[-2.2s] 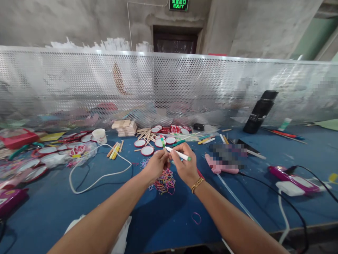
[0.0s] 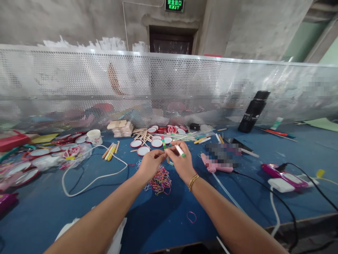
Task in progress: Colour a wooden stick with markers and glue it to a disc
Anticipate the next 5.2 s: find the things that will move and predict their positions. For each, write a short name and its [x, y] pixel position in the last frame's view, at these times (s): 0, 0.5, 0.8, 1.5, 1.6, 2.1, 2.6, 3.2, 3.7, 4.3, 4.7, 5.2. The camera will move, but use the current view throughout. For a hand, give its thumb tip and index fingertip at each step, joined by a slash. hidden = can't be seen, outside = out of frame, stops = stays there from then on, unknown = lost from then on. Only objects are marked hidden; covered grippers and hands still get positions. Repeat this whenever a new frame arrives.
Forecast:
white marker with green end: [179, 150] [174, 152] [172, 155] [179, 152] [178, 153] [175, 154] [174, 154] [175, 153] [174, 153] [174, 153] stops
wooden stick with coloured stripes: [165, 147] [161, 145] [154, 140] [159, 146] [159, 145] stops
left hand: [168, 153]/[168, 159] [166, 150]/[165, 153] [164, 146]/[161, 149] [167, 150]/[165, 150] [168, 151]/[166, 152] [170, 152]/[167, 157] [169, 152]/[166, 157] [169, 152]/[167, 157] stops
right hand: [167, 150]/[172, 146] [166, 150]/[167, 150] [164, 151]/[164, 155] [175, 147]/[169, 145] [172, 149]/[168, 146] [170, 152]/[170, 153] [170, 151]/[170, 153] stops

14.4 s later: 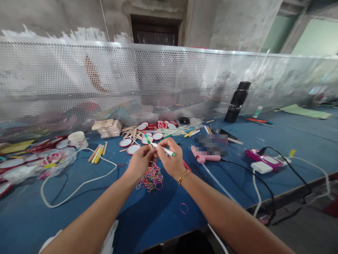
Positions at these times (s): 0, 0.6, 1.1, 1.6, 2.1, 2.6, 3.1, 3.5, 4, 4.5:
white marker with green end: [164, 149] [164, 149] [166, 148] [164, 149] [165, 148] [165, 149] [172, 145] [169, 145] [170, 144] [169, 136]
left hand: [162, 149]/[157, 153] [163, 150]/[157, 153] [161, 148]/[157, 153] [163, 150]/[157, 154] [163, 149]/[157, 154] [163, 149]/[157, 154] [160, 148]/[159, 151] [164, 151]/[162, 156] [162, 148]/[158, 156] [153, 142]/[154, 151]
right hand: [160, 147]/[160, 149] [160, 146]/[160, 149] [161, 145]/[161, 148] [160, 146]/[160, 149] [161, 145]/[160, 148] [160, 146]/[160, 148] [164, 141]/[162, 139] [157, 146]/[161, 140] [161, 144]/[163, 139] [173, 142]/[168, 137]

